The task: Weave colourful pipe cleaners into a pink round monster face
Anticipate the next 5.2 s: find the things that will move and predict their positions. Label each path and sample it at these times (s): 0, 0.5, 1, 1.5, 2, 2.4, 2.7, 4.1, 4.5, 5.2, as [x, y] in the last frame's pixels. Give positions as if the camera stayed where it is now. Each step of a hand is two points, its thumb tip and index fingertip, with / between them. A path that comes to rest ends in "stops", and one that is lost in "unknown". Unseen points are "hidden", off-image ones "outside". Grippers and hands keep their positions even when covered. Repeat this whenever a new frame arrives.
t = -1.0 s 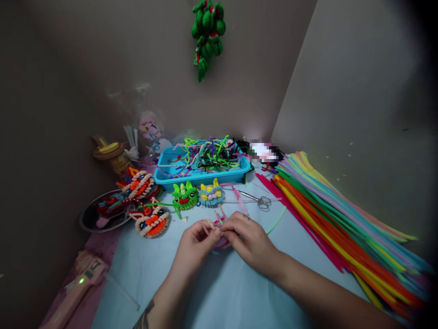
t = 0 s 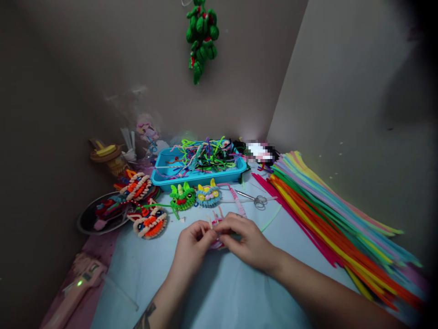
pink woven pipe cleaner monster face: [217, 234] [216, 228] [217, 227] [218, 229] [217, 232] [216, 235] [215, 231] [217, 237] [217, 237] [208, 230]
right hand: [223, 234]/[213, 234] [223, 230]/[217, 230] [225, 226]/[219, 230] [227, 226]/[223, 234] [226, 228]/[224, 236] [224, 230]/[221, 233] [221, 231]/[217, 231] [222, 231]/[226, 236] [223, 232]/[220, 232] [225, 232]/[221, 237]

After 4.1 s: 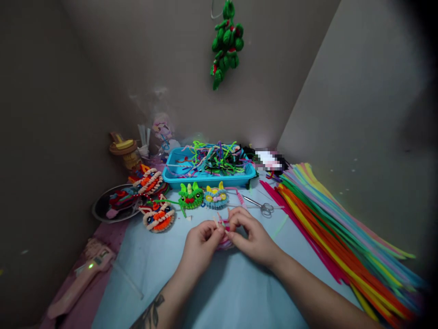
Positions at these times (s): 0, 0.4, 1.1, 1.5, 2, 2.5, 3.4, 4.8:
pink woven pipe cleaner monster face: [224, 237] [225, 237] [216, 229] [215, 228] [217, 232] [217, 224] [221, 234] [217, 216]
light green pipe cleaner: [276, 234] [275, 234] [275, 238] [275, 237] [275, 236] [278, 234] [275, 235] [212, 243]
left hand: [227, 229]/[224, 238] [225, 228]/[222, 238] [222, 229]/[223, 241] [220, 229]/[220, 238] [225, 239]/[224, 231] [222, 238]/[226, 232] [220, 234]/[220, 226] [215, 218]/[210, 217]
right hand: [229, 232]/[234, 237] [230, 233]/[227, 233] [232, 233]/[228, 237] [231, 232]/[229, 237] [231, 227]/[232, 235] [229, 233]/[232, 238] [228, 231]/[224, 233] [216, 255]/[205, 234]

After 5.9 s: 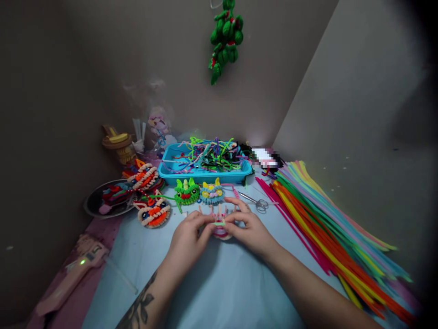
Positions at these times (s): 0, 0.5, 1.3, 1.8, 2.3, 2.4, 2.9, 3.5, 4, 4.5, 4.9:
pink woven pipe cleaner monster face: [220, 227] [219, 226] [218, 224] [219, 223] [224, 219] [224, 225] [225, 237] [221, 228] [219, 229] [218, 226] [221, 228]
light green pipe cleaner: [219, 224] [220, 225] [219, 226] [218, 221] [224, 225] [223, 226] [225, 235] [221, 227] [220, 225] [219, 223] [223, 227]
left hand: [212, 225]/[217, 221] [214, 227]/[218, 226] [213, 227]/[216, 230] [212, 225]/[213, 227] [213, 228]/[219, 231] [214, 227]/[218, 230] [217, 230]/[221, 235] [213, 223]/[214, 230] [213, 221]/[212, 230] [212, 220]/[211, 229] [215, 224]/[215, 231]
right hand: [223, 224]/[222, 226] [225, 225]/[226, 225] [226, 223]/[226, 226] [226, 219]/[225, 220] [230, 212]/[231, 218] [228, 215]/[229, 221] [226, 227]/[228, 231] [226, 222]/[225, 224] [225, 221]/[225, 226] [225, 219]/[223, 222] [228, 214]/[231, 219]

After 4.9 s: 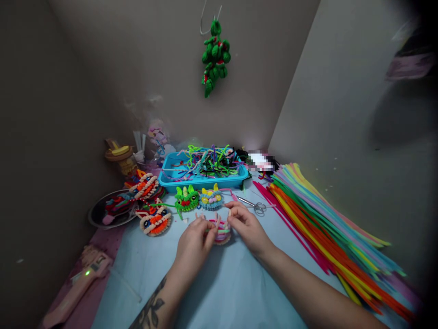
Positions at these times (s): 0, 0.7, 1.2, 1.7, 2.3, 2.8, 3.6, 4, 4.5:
pink woven pipe cleaner monster face: [221, 232] [222, 235] [223, 233] [218, 227] [222, 226] [216, 250] [216, 206] [218, 208] [220, 206]
light green pipe cleaner: [222, 231] [223, 233] hidden hidden [220, 228] [192, 202] [211, 186] [213, 189] [215, 185]
left hand: [215, 228]/[215, 235] [216, 230]/[217, 238] [219, 235]/[221, 241] [214, 226]/[216, 232] [212, 227]/[214, 230] [220, 229]/[223, 237] [219, 218]/[222, 216] [219, 220]/[222, 219] [223, 220]/[226, 215]
right hand: [227, 218]/[229, 223] [227, 221]/[230, 226] [226, 224]/[224, 226] [220, 228]/[221, 227] [225, 223]/[226, 228] [226, 257]/[225, 260] [223, 215]/[222, 216] [224, 219]/[221, 220] [231, 214]/[228, 215]

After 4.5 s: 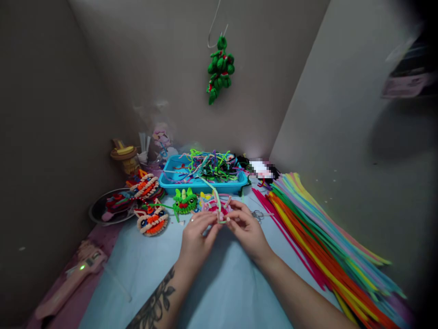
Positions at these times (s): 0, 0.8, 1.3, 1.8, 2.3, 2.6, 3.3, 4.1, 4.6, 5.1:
pink woven pipe cleaner monster face: [217, 210] [215, 210] [218, 217] [215, 217] [213, 217] [215, 218] [216, 220] [219, 219] [222, 222] [223, 225]
light green pipe cleaner: [213, 189] [224, 186] [255, 199] [275, 262] [228, 254] [219, 251] [211, 268] [225, 270] [193, 268] [190, 267]
left hand: [219, 224]/[221, 220] [219, 226]/[224, 224] [223, 227]/[225, 228] [222, 228]/[224, 229] [207, 214]/[208, 209] [210, 216]/[213, 214] [210, 215]/[213, 218] [214, 219]/[211, 223] [215, 222]/[211, 226] [213, 219]/[213, 221]
right hand: [227, 219]/[224, 219] [225, 220]/[223, 219] [241, 209]/[235, 208] [238, 228]/[233, 225] [226, 250]/[219, 258] [223, 251]/[217, 258] [214, 265]/[209, 269] [226, 219]/[227, 224] stops

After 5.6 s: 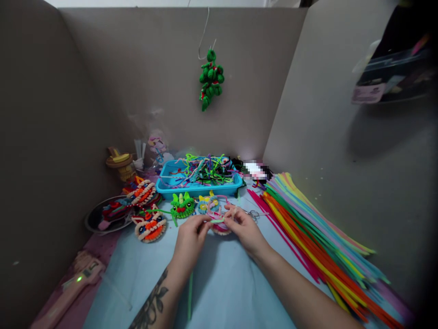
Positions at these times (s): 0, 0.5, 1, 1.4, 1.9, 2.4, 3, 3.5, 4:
light green pipe cleaner: [192, 272] [192, 271] [189, 271] [189, 271] [195, 275] [186, 276] [187, 277] [184, 276] [166, 255]
left hand: [210, 223]/[211, 221] [207, 220]/[209, 224] [210, 221]/[207, 227] [210, 223]/[209, 230] [211, 223]/[212, 228] [212, 226]/[213, 230] [211, 227]/[213, 232] [209, 228]/[211, 224] [204, 223]/[207, 224]
right hand: [224, 218]/[225, 220] [221, 224]/[222, 226] [222, 223]/[222, 226] [224, 221]/[227, 225] [224, 223]/[226, 227] [225, 219]/[227, 222] [222, 228]/[224, 229] stops

